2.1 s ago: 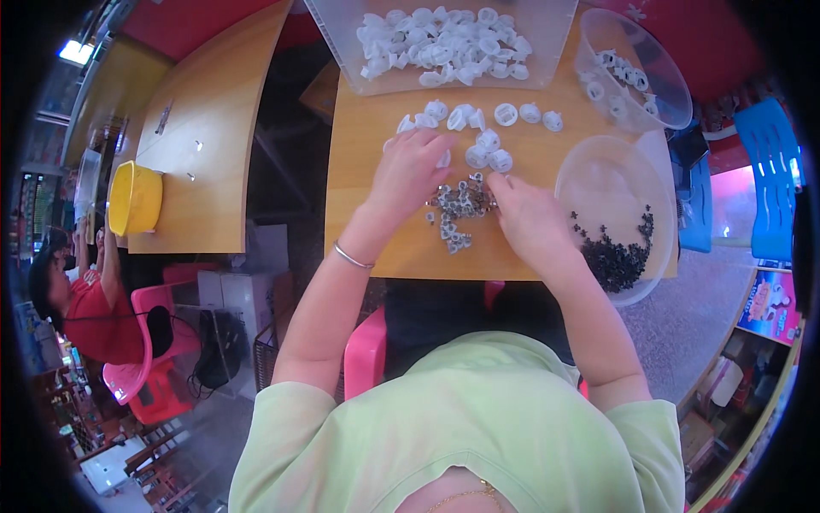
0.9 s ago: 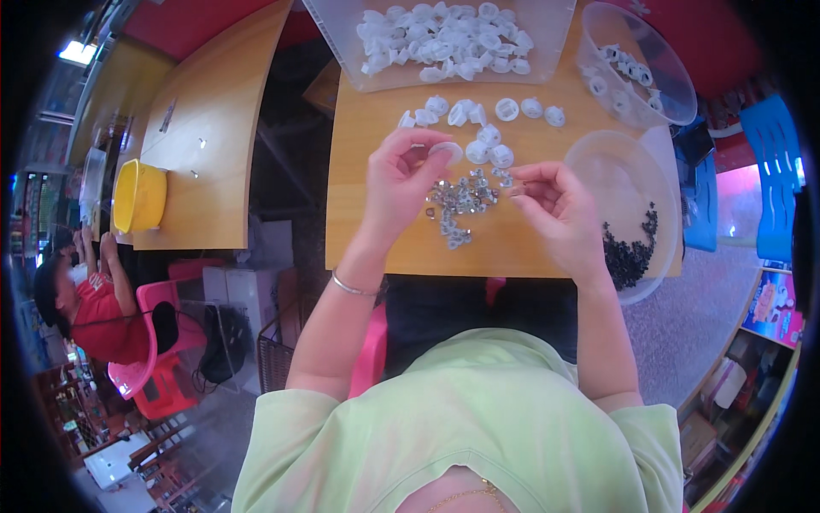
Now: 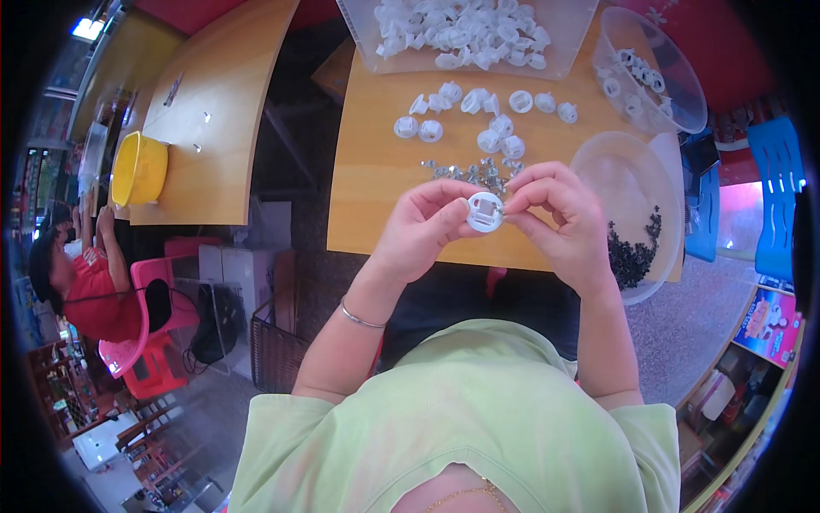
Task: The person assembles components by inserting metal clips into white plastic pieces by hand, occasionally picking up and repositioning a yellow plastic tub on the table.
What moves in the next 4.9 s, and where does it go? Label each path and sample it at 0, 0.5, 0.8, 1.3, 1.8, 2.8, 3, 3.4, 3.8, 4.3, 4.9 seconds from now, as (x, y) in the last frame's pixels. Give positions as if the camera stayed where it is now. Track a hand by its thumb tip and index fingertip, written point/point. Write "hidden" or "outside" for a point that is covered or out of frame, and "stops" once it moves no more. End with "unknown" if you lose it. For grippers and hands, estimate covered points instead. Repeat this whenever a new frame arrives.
white round plastic piece: (484, 212) (481, 223) (489, 219) (492, 212) (485, 212) (461, 208) (323, 148) (121, 171) hidden hidden hidden
white round plastic piece: (488, 141) (488, 141) (488, 141) (488, 141) (488, 141) (488, 141) (488, 141) (488, 141) (488, 141) (497, 140) (409, 169)
small metal clip: (504, 213) (487, 226) (491, 216) (492, 212) (485, 215) (462, 211) hidden hidden hidden hidden hidden
left hand: (468, 202)/(483, 191) (465, 199)/(487, 200) (477, 206)/(494, 197) (479, 209)/(490, 187) (475, 217)/(487, 190) (453, 206)/(461, 184) (317, 154)/(315, 131) (117, 166)/(112, 168) (253, 92)/(255, 77) (501, 149)/(503, 129) (392, 164)/(408, 151)
right hand: (517, 215)/(520, 205) (502, 233)/(507, 223) (496, 220)/(505, 206) (505, 209)/(504, 188) (503, 217)/(508, 202) (477, 213)/(489, 199) (502, 200)/(503, 183) (586, 202)/(585, 189) (502, 224)/(503, 213) (480, 228)/(481, 214) (487, 229)/(489, 215)

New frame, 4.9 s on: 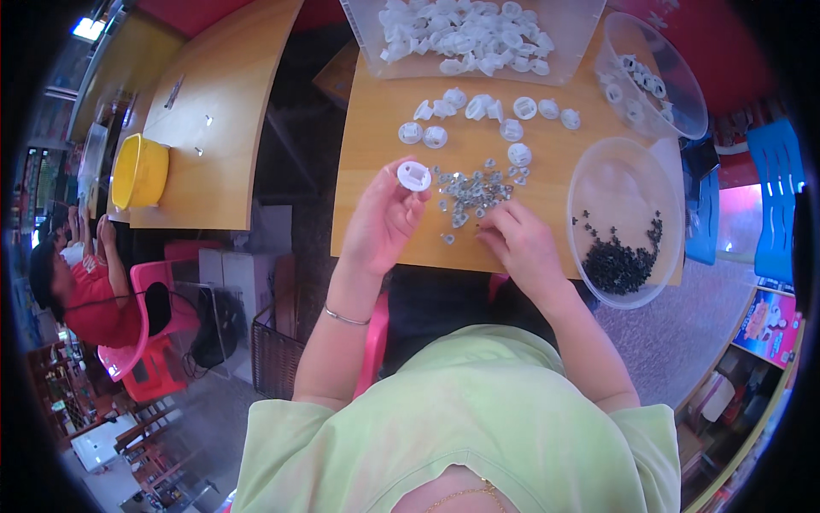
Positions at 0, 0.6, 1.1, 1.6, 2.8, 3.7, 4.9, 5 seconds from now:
white round plastic piece: (414, 176) (453, 209) (466, 212) (480, 219) (484, 214) (481, 216) (488, 211) (489, 212)
small metal clip: (479, 226) (492, 219) (509, 206) (512, 213) (498, 217) (484, 215) stops
left hand: (397, 170)/(413, 157) (439, 207)/(446, 189) (453, 215)/(462, 191) (467, 210)/(485, 198) (463, 207)/(482, 191) (475, 231)/(478, 209) (482, 215)/(487, 190) (482, 216)/(487, 191)
right hand: (491, 235)/(493, 221) (508, 222)/(501, 202) (524, 209)/(515, 193) (518, 216)/(519, 193) (518, 216)/(518, 205) (484, 217)/(499, 197) (503, 214)/(514, 203) (503, 216)/(514, 205)

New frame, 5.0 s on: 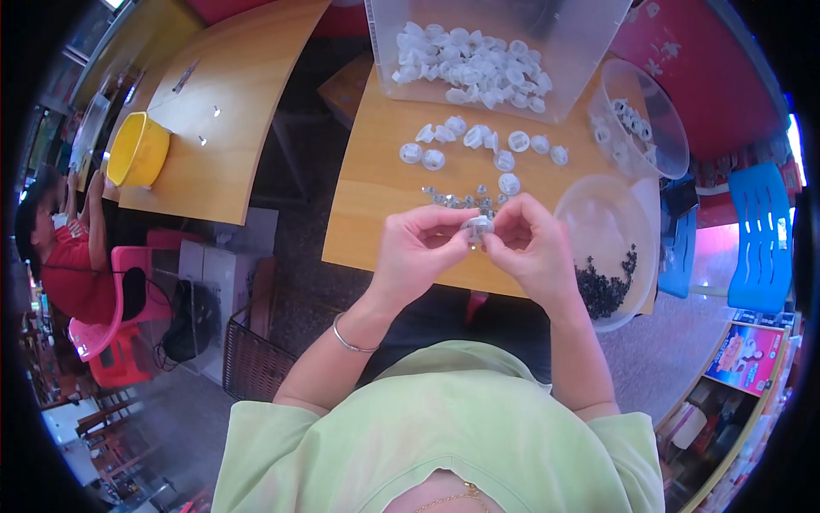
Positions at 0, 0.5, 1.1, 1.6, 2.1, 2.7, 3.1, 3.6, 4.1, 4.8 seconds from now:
white round plastic piece: (479, 228) (483, 230) (470, 234) (402, 172) (416, 197) (436, 234) (447, 247) (444, 234) (443, 234) hidden
white round plastic piece: (433, 159) (433, 159) (433, 159) (433, 159) (438, 154) (465, 208) (472, 229) (481, 237) (481, 240) (481, 259)
small metal clip: hidden hidden hidden hidden (479, 235) (504, 214) (491, 229) (491, 234) (494, 238) (482, 260)
left hand: (473, 231)/(479, 210) (475, 231)/(483, 211) (458, 233)/(468, 214) (428, 176)/(424, 165) (442, 159)/(439, 149) (444, 204)/(463, 182) (452, 217)/(475, 210) (459, 228)/(482, 217) (456, 231)/(478, 222) (470, 230)/(476, 239)
right hand: (491, 233)/(503, 224) (492, 235)/(507, 232) (486, 241)/(496, 235) (471, 249)/(478, 239) (491, 237)/(492, 229) (517, 221)/(520, 212) (501, 233)/(505, 223) (502, 239)/(508, 231) (502, 243)/(510, 234) (499, 269)/(503, 261)

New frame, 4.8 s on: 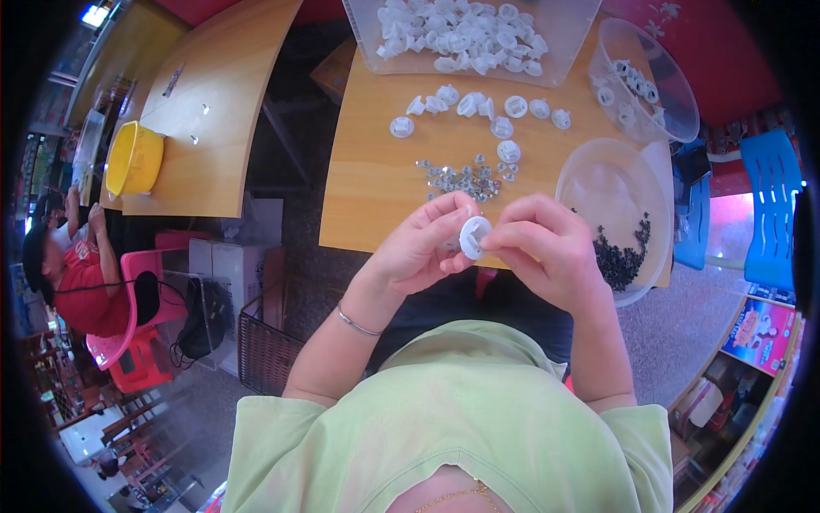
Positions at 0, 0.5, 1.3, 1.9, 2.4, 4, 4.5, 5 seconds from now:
white round plastic piece: hidden hidden (448, 210) (444, 216) (446, 218) hidden hidden (401, 199)
white round plastic piece: (475, 237) (480, 237) (486, 229) (489, 210) (490, 212) (389, 219) (331, 192) (404, 192)
small metal clip: (479, 237) (486, 237) (489, 226) (490, 211) (489, 215) hidden hidden hidden
left hand: (465, 206)/(472, 214) (466, 203)/(473, 215) (468, 201)/(473, 208) (484, 213)/(484, 192) (484, 213)/(482, 200) (394, 185)/(407, 183) (357, 165)/(366, 167) (432, 187)/(436, 184)
right hand: (498, 246)/(502, 238) (494, 243)/(505, 228) (494, 228)/(499, 204) (505, 213)/(509, 198) (500, 216)/(511, 206) (454, 224)/(448, 209) (479, 205)/(476, 201) (533, 183)/(531, 176)

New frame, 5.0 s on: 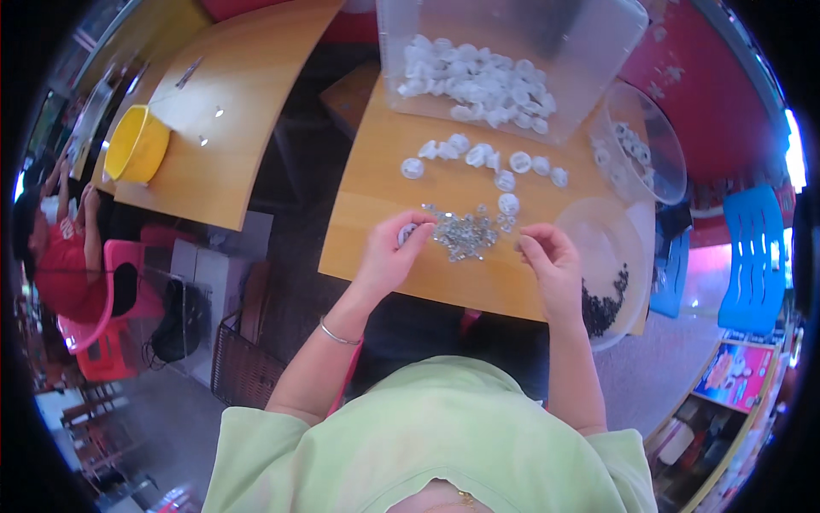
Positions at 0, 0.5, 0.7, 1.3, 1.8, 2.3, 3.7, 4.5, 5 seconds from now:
white round plastic piece: (411, 230) (415, 241) (197, 122) hidden hidden hidden hidden hidden hidden
white round plastic piece: (411, 168) (411, 168) (411, 168) (411, 168) (411, 168) (411, 168) (476, 265) (476, 271) (478, 272)
small metal clip: (518, 245) hidden hidden hidden hidden hidden (492, 264) (485, 277) hidden
left hand: (436, 227)/(439, 224) (446, 227)/(450, 224) (216, 99)/(220, 109) (160, 96)/(150, 114) (143, 100)/(131, 119) (395, 181)/(403, 157) (457, 247)/(476, 245) (460, 260)/(483, 254) (467, 266)/(486, 254)
right hand: (530, 233)/(528, 227) (497, 237)/(494, 232) (537, 232)/(536, 225) (535, 226)/(538, 218) (532, 227)/(534, 222) (483, 262)/(481, 253) (499, 264)/(506, 257) (494, 279)/(499, 272) (487, 281)/(499, 270)

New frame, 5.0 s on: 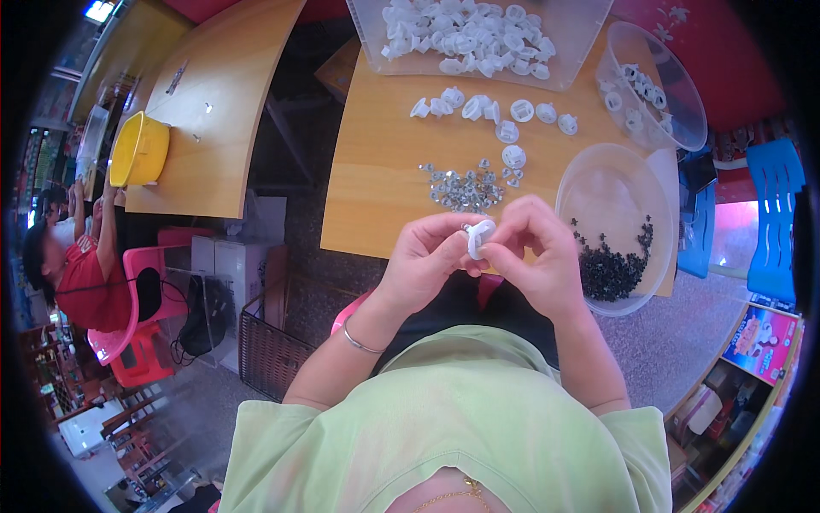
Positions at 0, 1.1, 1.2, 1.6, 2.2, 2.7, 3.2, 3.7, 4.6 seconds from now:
white round plastic piece: (479, 237) (480, 227) (480, 227) (482, 229) (426, 216) (447, 206) (458, 199) (430, 217) (439, 231)
white round plastic piece: (514, 156) (514, 156) (514, 156) (514, 156) (514, 156) (502, 167) (474, 182) (447, 198) (463, 204)
clear plastic bowl of black parts: (612, 230) (612, 230) (612, 230) (612, 230) (612, 230) (612, 230) (612, 230) (619, 221) (640, 211)
left hand: (465, 231)/(486, 216) (470, 236)/(480, 204) (472, 235)/(479, 205) (476, 236)/(481, 211) (423, 187)/(443, 196) (483, 199)/(481, 177) (488, 189)/(488, 149) (426, 174)/(447, 183) (449, 197)/(467, 187)
right hand: (488, 246)/(501, 233) (497, 227)/(496, 214) (496, 229)/(498, 214) (494, 233)/(501, 222) (521, 177)/(522, 158) (517, 160)/(520, 151) (493, 176)/(496, 157) (576, 214)/(570, 180) (536, 184)/(534, 179)

